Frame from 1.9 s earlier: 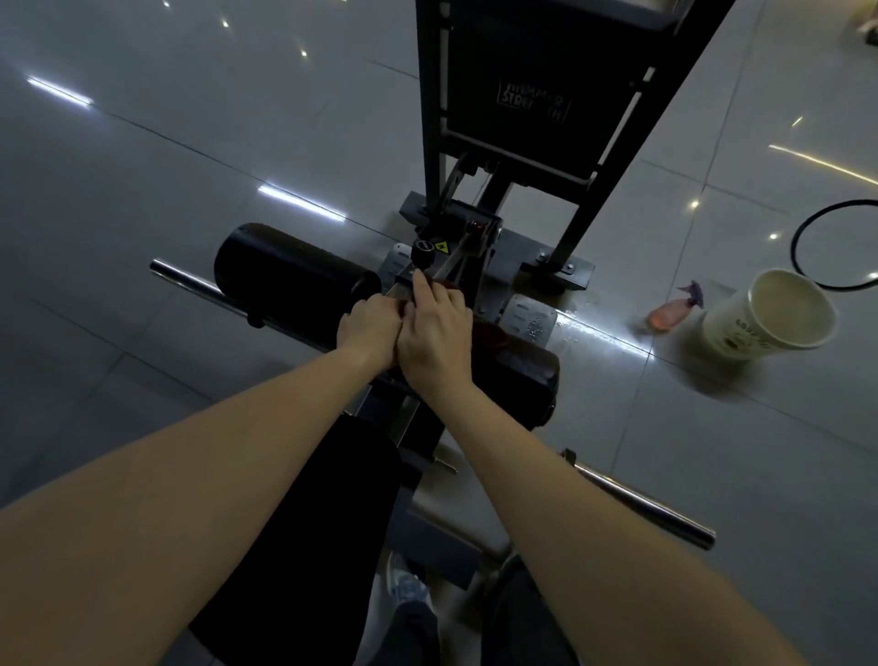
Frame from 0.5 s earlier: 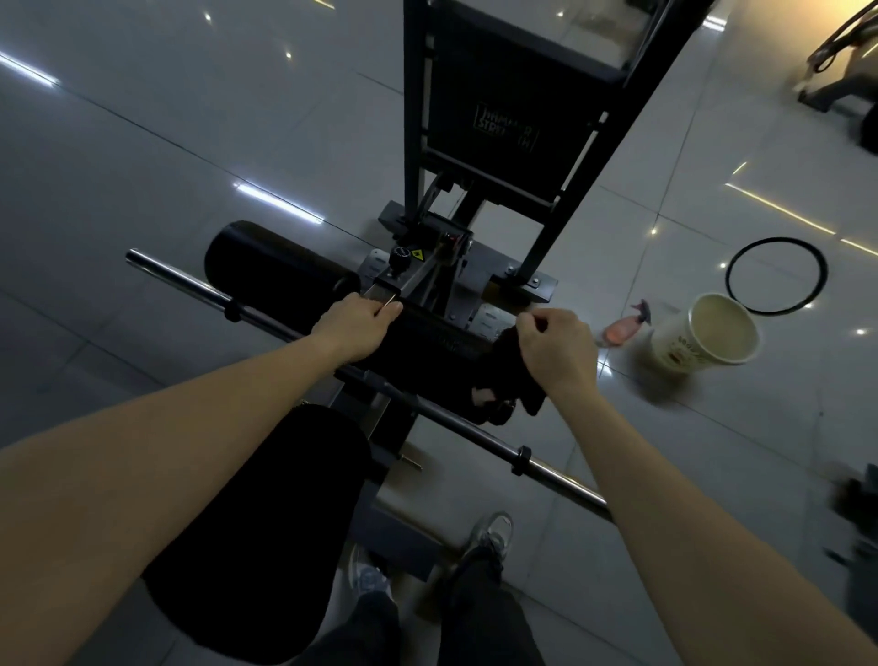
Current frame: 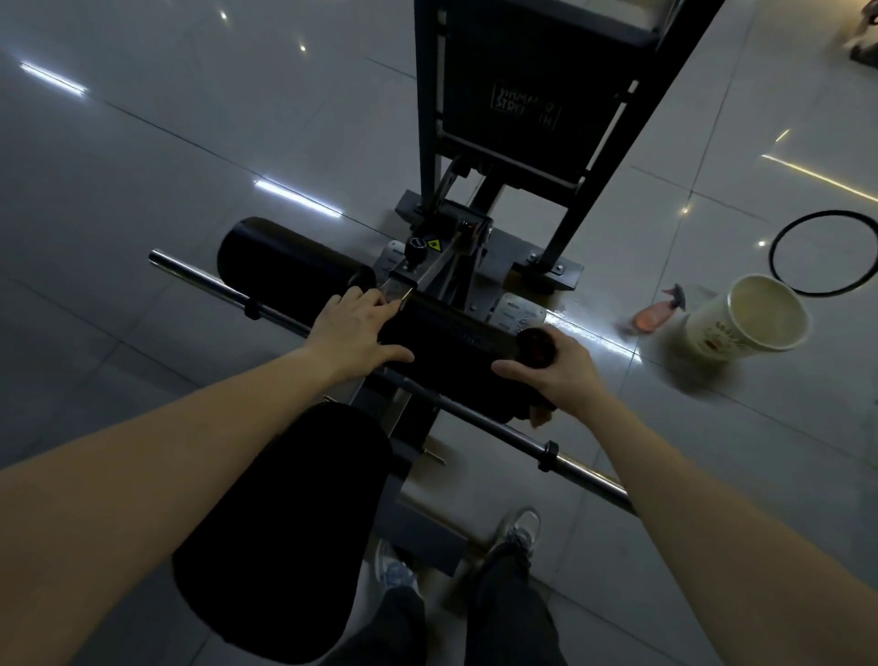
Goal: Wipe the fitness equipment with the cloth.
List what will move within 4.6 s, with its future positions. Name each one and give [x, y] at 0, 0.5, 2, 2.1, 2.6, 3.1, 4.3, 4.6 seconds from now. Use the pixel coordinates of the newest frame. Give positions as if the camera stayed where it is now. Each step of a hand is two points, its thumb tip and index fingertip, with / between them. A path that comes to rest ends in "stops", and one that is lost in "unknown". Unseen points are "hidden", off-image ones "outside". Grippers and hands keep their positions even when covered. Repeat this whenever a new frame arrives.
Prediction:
dark red cloth: [536, 368] [545, 378] [474, 328] [513, 344] [537, 354] [546, 387] [478, 315] [517, 326]
left hand: [414, 351]/[397, 300] [429, 303]/[410, 287] [415, 297]/[410, 295] [417, 293]/[410, 293] [387, 348]/[394, 303] [422, 377]/[414, 279] [415, 367]/[414, 290] [422, 378]/[413, 286]
right hand: [493, 375]/[518, 342] [507, 327]/[517, 348] [474, 321]/[466, 309] [516, 342]/[508, 329] [477, 408]/[525, 333] [497, 373]/[515, 362] [420, 295]/[417, 279] [493, 335]/[492, 334]

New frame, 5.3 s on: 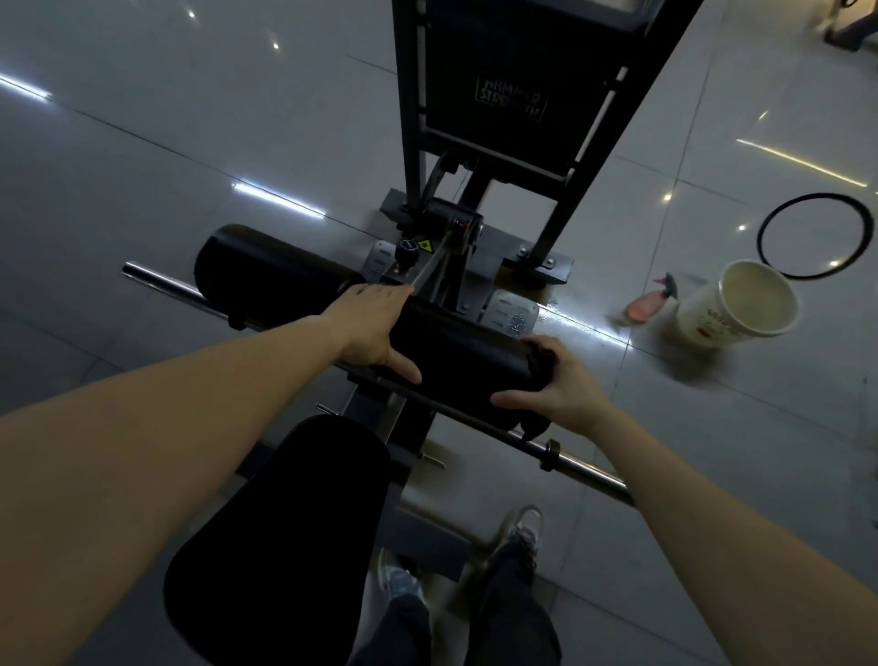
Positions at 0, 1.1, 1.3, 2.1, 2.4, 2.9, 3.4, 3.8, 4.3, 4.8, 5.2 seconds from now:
dark red cloth: [539, 379] [481, 340] [558, 402] [557, 399] [549, 381] [485, 338] [520, 365] [522, 364] [539, 371] [470, 319] [466, 324]
left hand: [423, 381]/[413, 290] [410, 332]/[400, 297] [408, 331]/[399, 295] [405, 388]/[390, 306] [419, 370]/[396, 299] [411, 364]/[396, 317] [416, 367]/[390, 304] [420, 356]/[402, 297] [423, 315]/[408, 288] [409, 330]/[404, 297] [418, 306]/[408, 296]
right hand: [497, 398]/[519, 344] [479, 323]/[476, 325] [560, 364]/[558, 376] [501, 364]/[521, 369] [509, 348]/[531, 358] [412, 306]/[417, 286] [511, 359]/[520, 342] [485, 382]/[501, 337] [509, 325]/[516, 337] [414, 317]/[417, 302] [470, 293]/[480, 307]

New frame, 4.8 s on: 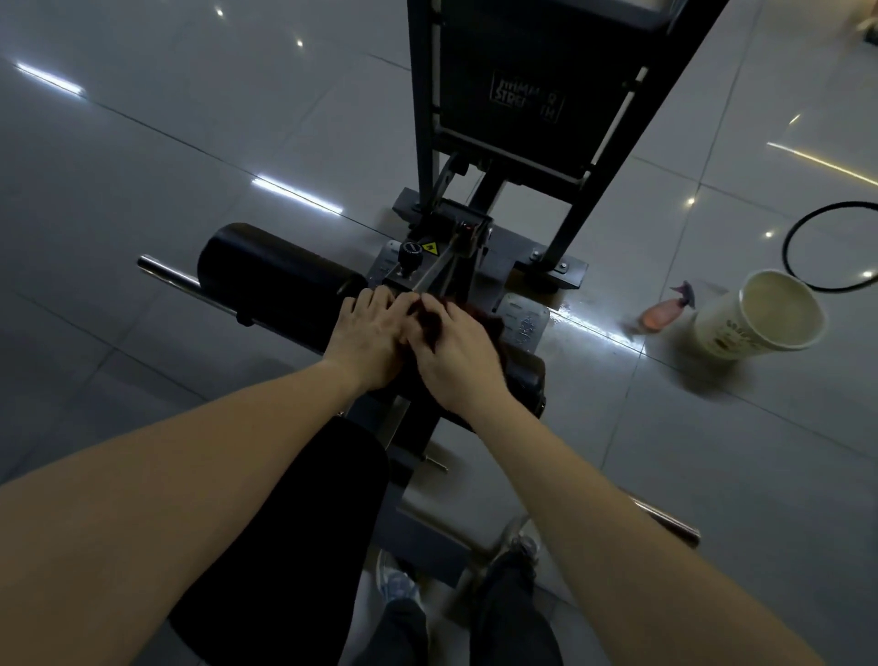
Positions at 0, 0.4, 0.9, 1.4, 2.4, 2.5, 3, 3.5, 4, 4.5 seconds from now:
dark red cloth: [469, 327] [468, 330] [508, 369] [505, 348] [461, 333] [492, 358] [501, 342] [435, 322] [505, 375] [469, 348]
left hand: [408, 335]/[405, 301] [417, 312]/[409, 299] [417, 310]/[410, 301] [424, 277]/[412, 294] [415, 271]/[412, 300] [416, 272]/[413, 303] [410, 315]/[413, 307] [412, 301]/[418, 318] [415, 302]/[422, 307] [414, 302]/[420, 310]
right hand: [411, 324]/[416, 307] [472, 299]/[483, 313] [516, 368]/[522, 358] [507, 324]/[518, 336] [463, 348]/[456, 331] [491, 377]/[493, 349] [506, 322]/[514, 338] [428, 291]/[436, 300] [505, 367]/[509, 352] [476, 351]/[475, 332]

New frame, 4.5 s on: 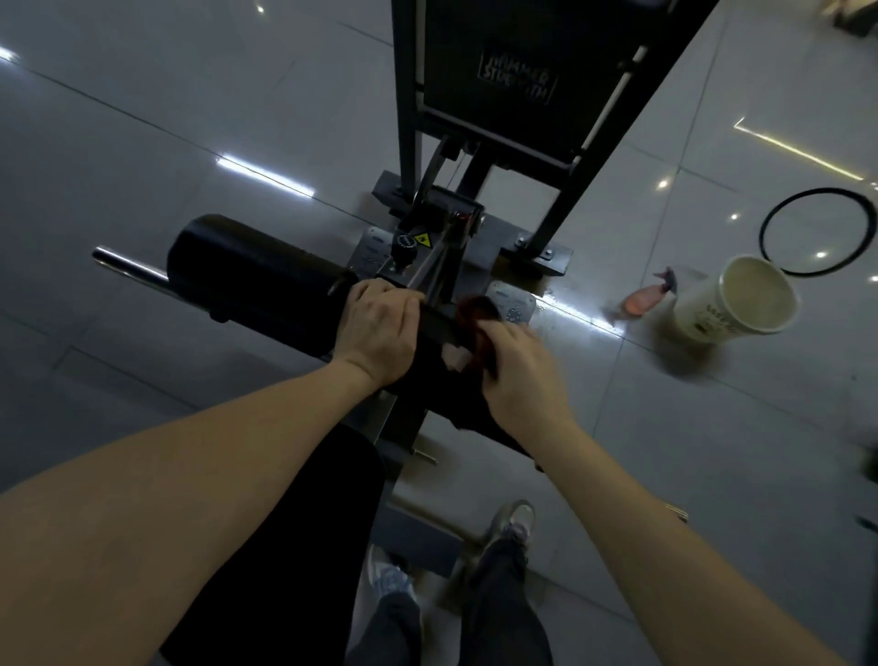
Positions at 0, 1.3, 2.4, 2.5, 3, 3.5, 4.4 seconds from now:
dark red cloth: [473, 350] [499, 329] [517, 370] [517, 365] [537, 399] [578, 486] [585, 493]
left hand: [412, 301]/[417, 308] [427, 316]/[409, 362] [489, 323]/[390, 387] [477, 333]/[393, 386] [473, 408]/[418, 374] [561, 464]/[561, 453] [554, 490]/[545, 476]
right hand: [482, 353]/[478, 332] [509, 335]/[515, 337] [524, 365]/[516, 364] [525, 339]/[519, 363] [542, 365]/[532, 377] [584, 451]/[574, 455] [628, 466]/[628, 454]

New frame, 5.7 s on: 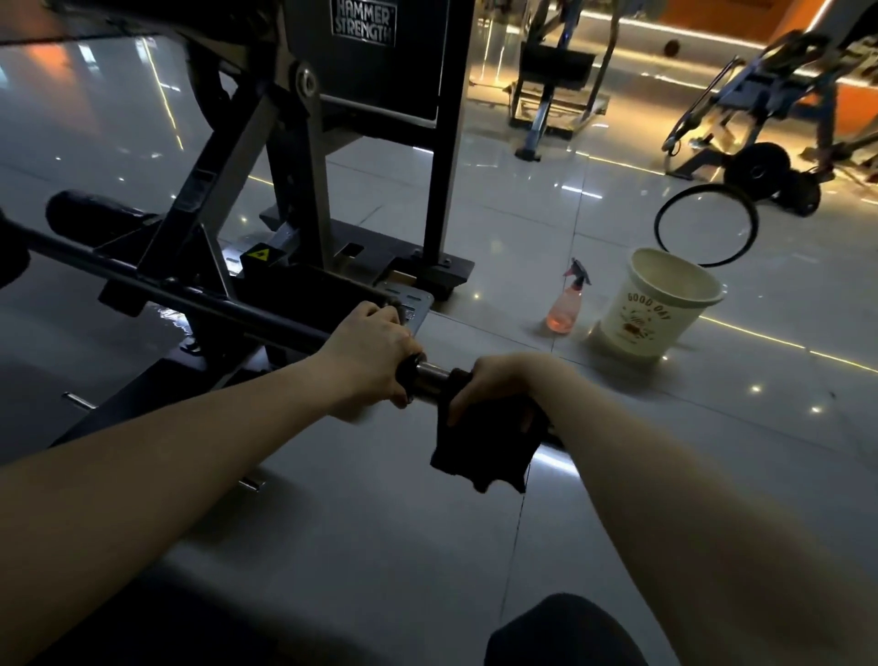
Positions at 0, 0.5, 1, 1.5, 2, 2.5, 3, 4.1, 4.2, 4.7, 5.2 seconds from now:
dark red cloth: [487, 437] [508, 425] [547, 424] [593, 465] [588, 448] [624, 478] [490, 420] [377, 396] [373, 387] [397, 376] [335, 358]
left hand: [414, 399]/[417, 362] [416, 399]/[420, 363] [416, 400]/[422, 359] [416, 403]/[420, 360] [416, 402]/[423, 356] [409, 403]/[419, 359] [414, 400]/[423, 356] [302, 341]/[314, 340] [313, 350]/[319, 339] [378, 365]/[390, 332] [316, 368]/[327, 318]
right hand: [448, 418]/[463, 403] [484, 417]/[490, 395] [529, 432]/[531, 409] [548, 461]/[559, 441] [575, 394]/[606, 433] [636, 430]/[634, 444] [487, 368]/[496, 392] [342, 326]/[353, 337] [346, 315]/[355, 318] [381, 363]/[391, 332] [375, 390]/[382, 356]

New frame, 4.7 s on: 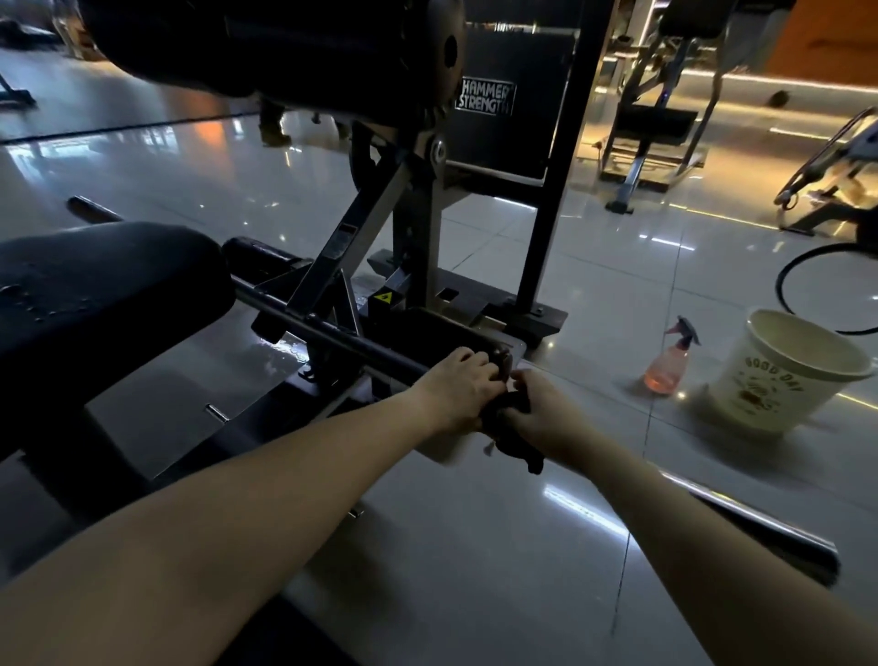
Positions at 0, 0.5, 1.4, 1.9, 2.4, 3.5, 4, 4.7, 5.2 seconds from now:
dark red cloth: [510, 423] [448, 399] [372, 354] [353, 328] [322, 357] [497, 446] [430, 334] [508, 360] [458, 350]
left hand: [491, 410]/[503, 378] [429, 406]/[443, 359] [362, 379]/[359, 329] [364, 323]/[324, 320] [331, 314]/[350, 348] [467, 364]/[499, 398] [421, 263]/[420, 306] [499, 308]/[505, 328] [417, 286]/[421, 293]
right hand: [499, 409]/[507, 378] [488, 435]/[495, 401] [503, 381]/[520, 410] [503, 385]/[517, 416] [504, 385]/[518, 414] [509, 384]/[513, 404] [505, 387]/[518, 413] [503, 334]/[500, 316] [459, 315]/[468, 326]

